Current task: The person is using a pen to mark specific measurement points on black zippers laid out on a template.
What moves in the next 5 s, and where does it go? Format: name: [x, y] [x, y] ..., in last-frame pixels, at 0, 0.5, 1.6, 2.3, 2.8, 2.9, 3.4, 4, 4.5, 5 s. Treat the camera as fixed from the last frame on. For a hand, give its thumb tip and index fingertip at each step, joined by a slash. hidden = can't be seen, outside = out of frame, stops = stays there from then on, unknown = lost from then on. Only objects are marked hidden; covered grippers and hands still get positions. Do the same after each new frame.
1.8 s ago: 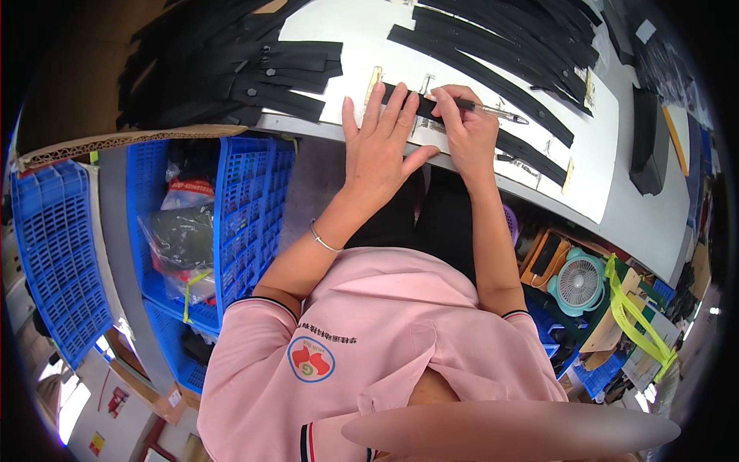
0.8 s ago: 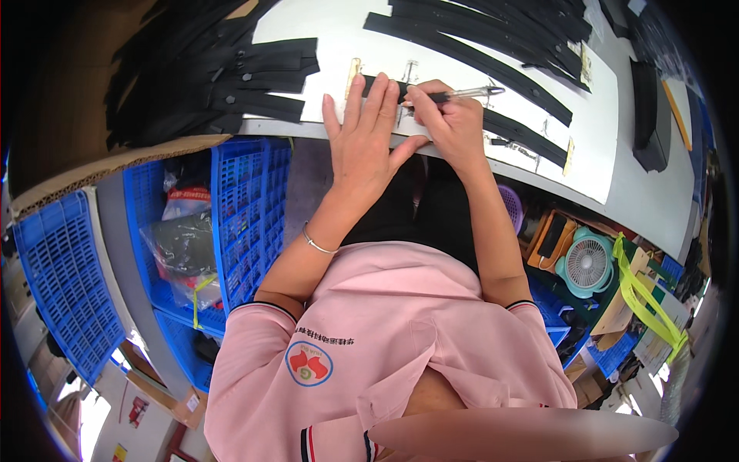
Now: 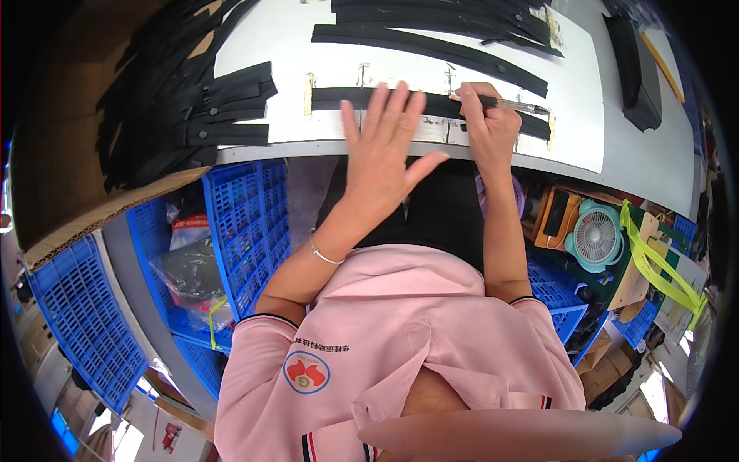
pen with black grip: [501, 104] [494, 102] [557, 116] [546, 115] [572, 133] [570, 130] [569, 125] [567, 123] [571, 136] [517, 181]
black zipper: [432, 104] [435, 105] [431, 105] [430, 105] [431, 63] [430, 30] stops
black zipper: hidden hidden hidden hidden hidden hidden hidden [196, 106] [294, 91] [427, 100]
black zipper: [433, 47] [433, 47] [433, 47] [433, 47] [434, 38] [441, 13] hidden hidden hidden hidden
left hand: [440, 158]/[420, 96] [440, 153]/[433, 109] [498, 128]/[503, 117] [495, 126]/[502, 117] [474, 87]/[504, 76] [476, 54]/[498, 46] [283, 102]/[258, 77] [260, 94]/[249, 72] [375, 82]/[380, 72] [434, 106]/[441, 89]
right hand: [464, 86]/[461, 95] [457, 96]/[456, 108] [530, 100]/[520, 106] [521, 106]/[516, 118] [544, 113]/[534, 119] [545, 111]/[533, 115] [546, 106]/[534, 108] [544, 104]/[533, 107] [547, 104]/[542, 91] [517, 140]/[526, 121]

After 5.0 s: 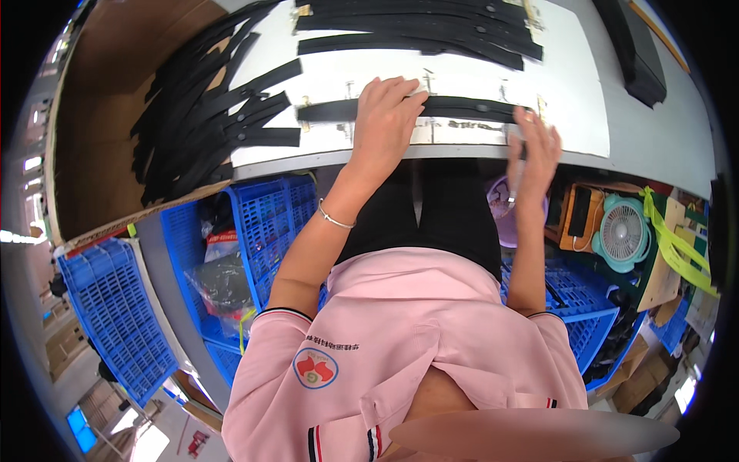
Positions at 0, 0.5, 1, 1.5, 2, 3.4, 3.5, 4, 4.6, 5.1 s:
pen with black grip: [517, 176] [540, 169] [426, 84] [400, 85] [396, 93] [482, 91] [475, 92] [531, 105] [544, 100] [545, 105]
black zipper: [416, 106] [426, 106] [399, 107] [443, 108] [440, 108] [426, 108] [427, 107] [426, 107] [420, 109] [418, 110]
left hand: [421, 111]/[424, 94] [361, 142]/[347, 111] [370, 141]/[351, 113] [372, 140]/[352, 111] [370, 141]/[351, 113] [422, 118]/[420, 113] [421, 116]/[420, 111] [418, 118]/[416, 113] [496, 117]/[494, 105] [495, 118]/[493, 108]
right hand: [513, 134]/[516, 113] [532, 133]/[535, 114] [376, 91]/[374, 88] [360, 94]/[370, 102] [360, 109]/[367, 113] [441, 93]/[444, 101] [439, 96]/[441, 105] [496, 101]/[484, 107] [513, 91]/[508, 96] [514, 97]/[509, 102]

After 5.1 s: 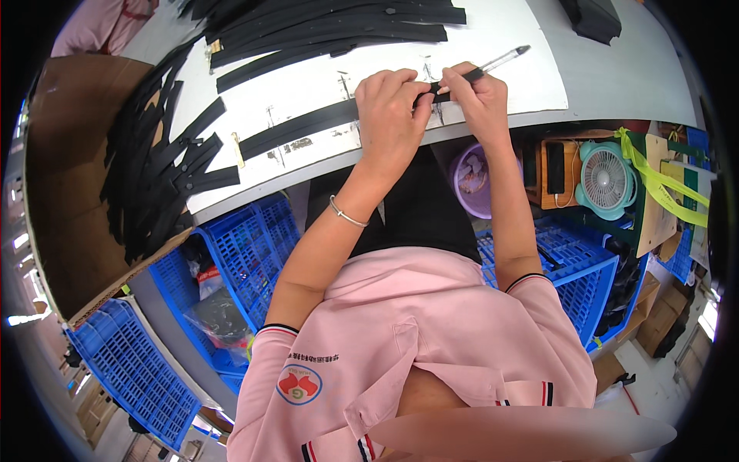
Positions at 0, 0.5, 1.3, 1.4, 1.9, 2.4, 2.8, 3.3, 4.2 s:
pen with black grip: [482, 70] [470, 72] [510, 72] [507, 69] [503, 70] [429, 145] [483, 144] [468, 130] [316, 96]
black zipper: [350, 111] [349, 109] [347, 54] stops
black zipper: hidden hidden [172, 184] [172, 184] [173, 176] [308, 122] [342, 112] [321, 118] hidden
left hand: [430, 99]/[425, 89] [428, 97]/[425, 87] [372, 76]/[370, 51] [301, 108]/[304, 79] [224, 135]/[219, 128] [400, 127]/[380, 85] [343, 154]/[300, 120] [319, 157]/[273, 130] unknown
right hand: [445, 72]/[441, 78] [437, 79]/[438, 87] [472, 65]/[464, 71] [469, 64]/[461, 69] [463, 63]/[454, 66] [417, 116]/[415, 92] [474, 109]/[474, 85] [436, 93]/[433, 71] [282, 117]/[294, 116]

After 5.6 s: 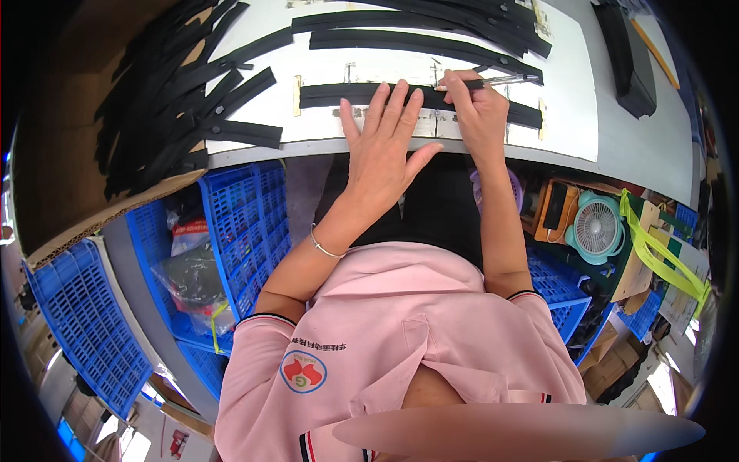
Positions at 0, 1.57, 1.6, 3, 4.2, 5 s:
pen with black grip: [485, 82] [548, 106] [547, 107] [565, 122] [550, 113] [522, 159]
black zipper: [425, 97] [417, 97] [418, 97] [421, 92] [426, 55] [426, 55]
black zipper: [203, 131] [203, 131] [203, 131] [203, 131] [286, 103] [432, 95]
left hand: [435, 149]/[420, 93] [489, 122]/[492, 106] [495, 119]/[498, 105] [482, 130]/[481, 101] [386, 104]/[394, 85] [392, 118]/[364, 79]
right hand: [449, 75]/[443, 81] [522, 91]/[511, 95] [521, 91]/[510, 95] [538, 106]/[527, 109] [531, 92]/[526, 80] [524, 128]/[535, 113]

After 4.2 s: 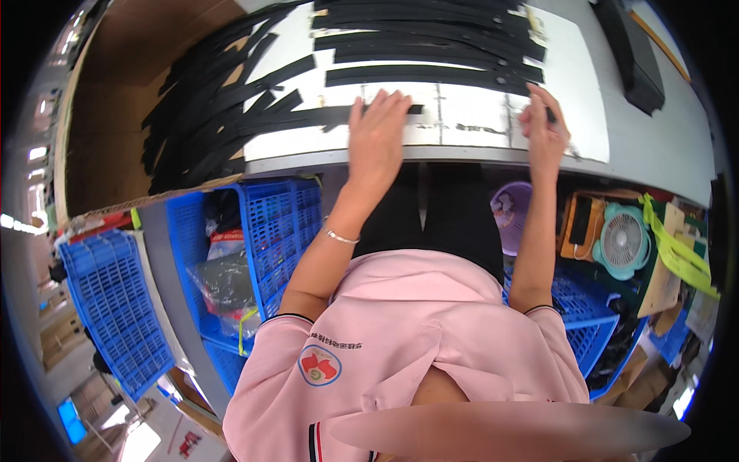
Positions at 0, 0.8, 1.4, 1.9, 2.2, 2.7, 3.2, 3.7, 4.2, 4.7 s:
pen with black grip: [552, 117] [533, 166] [494, 132] [414, 85] [413, 90] [403, 95] [490, 91] [482, 91] [480, 100] [549, 115]
black zipper: [309, 118] [435, 107] [429, 107] [434, 111] [433, 109] [433, 108] [427, 108] [425, 108] [433, 109] [434, 109]
left hand: [398, 120]/[405, 102] [406, 133]/[380, 98] [383, 132]/[354, 102] [391, 141]/[361, 105] [392, 142]/[361, 108] [389, 145]/[360, 110] [385, 144]/[356, 111] [425, 126]/[415, 99] [431, 117]/[430, 111] [426, 117]/[425, 110]
right hand: [532, 98]/[527, 88] [532, 136]/[540, 119] [464, 108]/[462, 94] [375, 90]/[380, 96] [374, 94]/[377, 96] [374, 107]/[378, 114] [454, 88]/[451, 95] [445, 90]/[450, 98] [445, 101]/[449, 112] [513, 101]/[505, 106]

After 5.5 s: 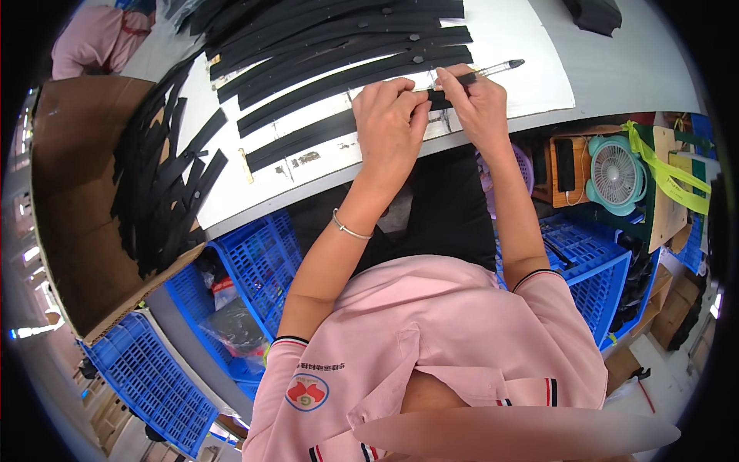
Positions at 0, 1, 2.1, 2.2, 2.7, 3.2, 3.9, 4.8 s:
pen with black grip: [477, 75] [504, 79] [473, 79] [472, 84] [462, 101] [408, 163] [405, 159] [472, 147]
black zipper: [350, 121] [325, 50] [338, 56] stops
black zipper: [191, 206] [191, 206] [230, 191] [273, 161] [302, 148] [298, 153] [307, 157] [352, 132]
left hand: [425, 106]/[423, 97] [402, 32]/outside [300, 131]/[296, 125] [348, 122]/[345, 115] [383, 116]/[382, 105] [383, 117]/[384, 101] [380, 111]/[380, 96] [390, 116]/[388, 95]
right hand: [438, 74]/[440, 80] [466, 72]/[458, 84] [436, 74]/[434, 84] [437, 71]/[432, 77] [432, 78]/[432, 70] [397, 125]/[395, 105] [397, 126]/[396, 107] [462, 112]/[465, 97]

